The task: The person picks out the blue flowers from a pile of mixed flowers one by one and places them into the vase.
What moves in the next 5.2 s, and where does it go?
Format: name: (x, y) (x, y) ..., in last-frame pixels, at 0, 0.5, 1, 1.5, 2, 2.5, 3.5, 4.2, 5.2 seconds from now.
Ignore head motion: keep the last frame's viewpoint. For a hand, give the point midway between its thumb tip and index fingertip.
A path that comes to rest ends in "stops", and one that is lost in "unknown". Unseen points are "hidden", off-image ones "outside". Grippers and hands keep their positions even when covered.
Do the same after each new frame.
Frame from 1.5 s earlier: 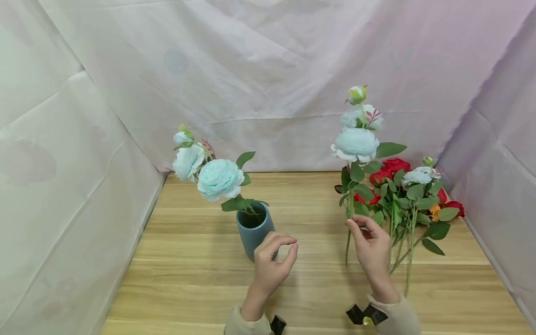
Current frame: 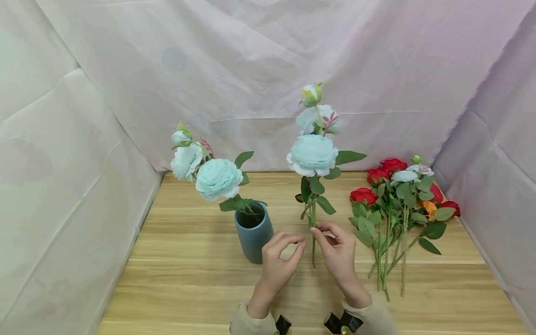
light blue artificial peony stem: (312, 156) (312, 157) (312, 158) (312, 160) (314, 161) (308, 156) (290, 142) (269, 121) (217, 75)
left hand: (304, 245) (304, 245) (306, 246) (306, 247) (306, 247) (302, 245) (290, 240) (281, 229) (255, 208)
right hand: (314, 229) (308, 230) (306, 230) (306, 230) (305, 231) (305, 231) (342, 231) (357, 230) (376, 232)

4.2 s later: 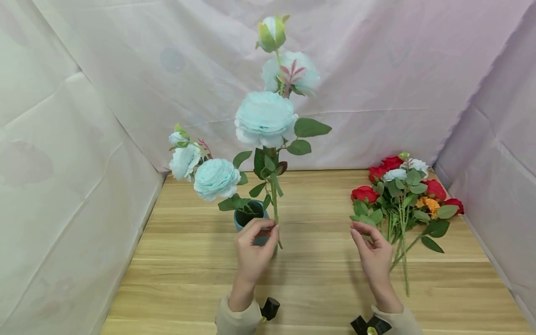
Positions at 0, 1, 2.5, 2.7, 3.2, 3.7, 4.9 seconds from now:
light blue artificial peony stem: (265, 121) (213, 76) (205, 87) (208, 92) (207, 102) (204, 105) (226, 112)
left hand: (278, 228) (252, 207) (241, 207) (241, 208) (239, 211) (237, 211) (241, 212)
right hand: (356, 228) (375, 231) (408, 232) (409, 233) (412, 234) (410, 236) (405, 238)

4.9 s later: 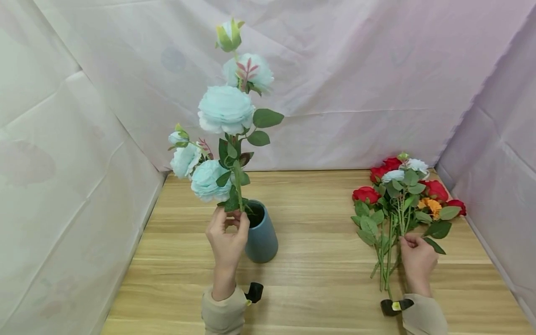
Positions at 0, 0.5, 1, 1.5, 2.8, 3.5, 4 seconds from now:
light blue artificial peony stem: (226, 112) (242, 122) (247, 136) (271, 148) stops
left hand: (241, 212) (244, 217) (245, 220) (243, 221) (246, 230) (264, 239) (267, 238)

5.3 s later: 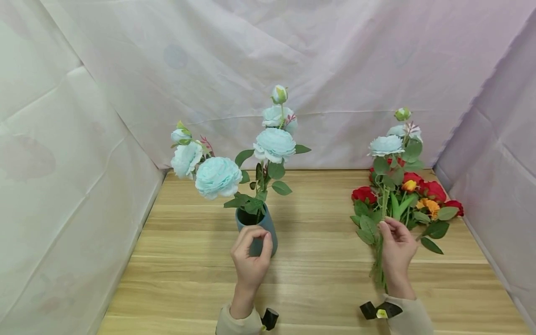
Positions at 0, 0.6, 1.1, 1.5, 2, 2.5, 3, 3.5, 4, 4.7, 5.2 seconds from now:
light blue artificial peony stem: (386, 147) (380, 143) (370, 141) (356, 140) (349, 142) (335, 149) (331, 167) (322, 177) (299, 174) (247, 131) (187, 85)
left hand: (269, 237) (269, 236) (282, 239) (305, 238) (324, 237) (325, 237) (317, 242) (313, 245) (298, 241) (272, 221) (247, 200)
right hand: (385, 221) (375, 219) (364, 220) (352, 220) (338, 222) (326, 227) (317, 236) (313, 239) (323, 235) (344, 235) (326, 236)

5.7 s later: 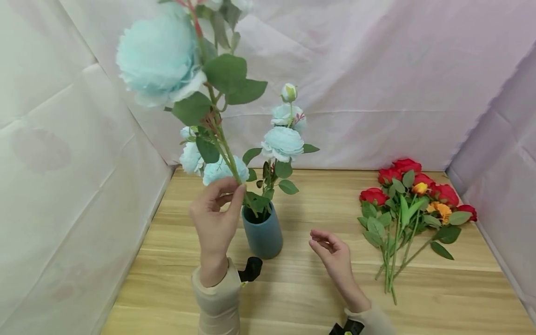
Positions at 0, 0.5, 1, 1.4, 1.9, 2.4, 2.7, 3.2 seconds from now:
light blue artificial peony stem: (162, 61) (202, 86) (208, 109) (224, 129) (241, 135) (243, 142) (240, 150) (283, 208)
left hand: (241, 187) (246, 194) (248, 204) (251, 211) (249, 213) stops
right hand: (312, 239) (300, 238) (293, 238) (283, 236) (274, 232) stops

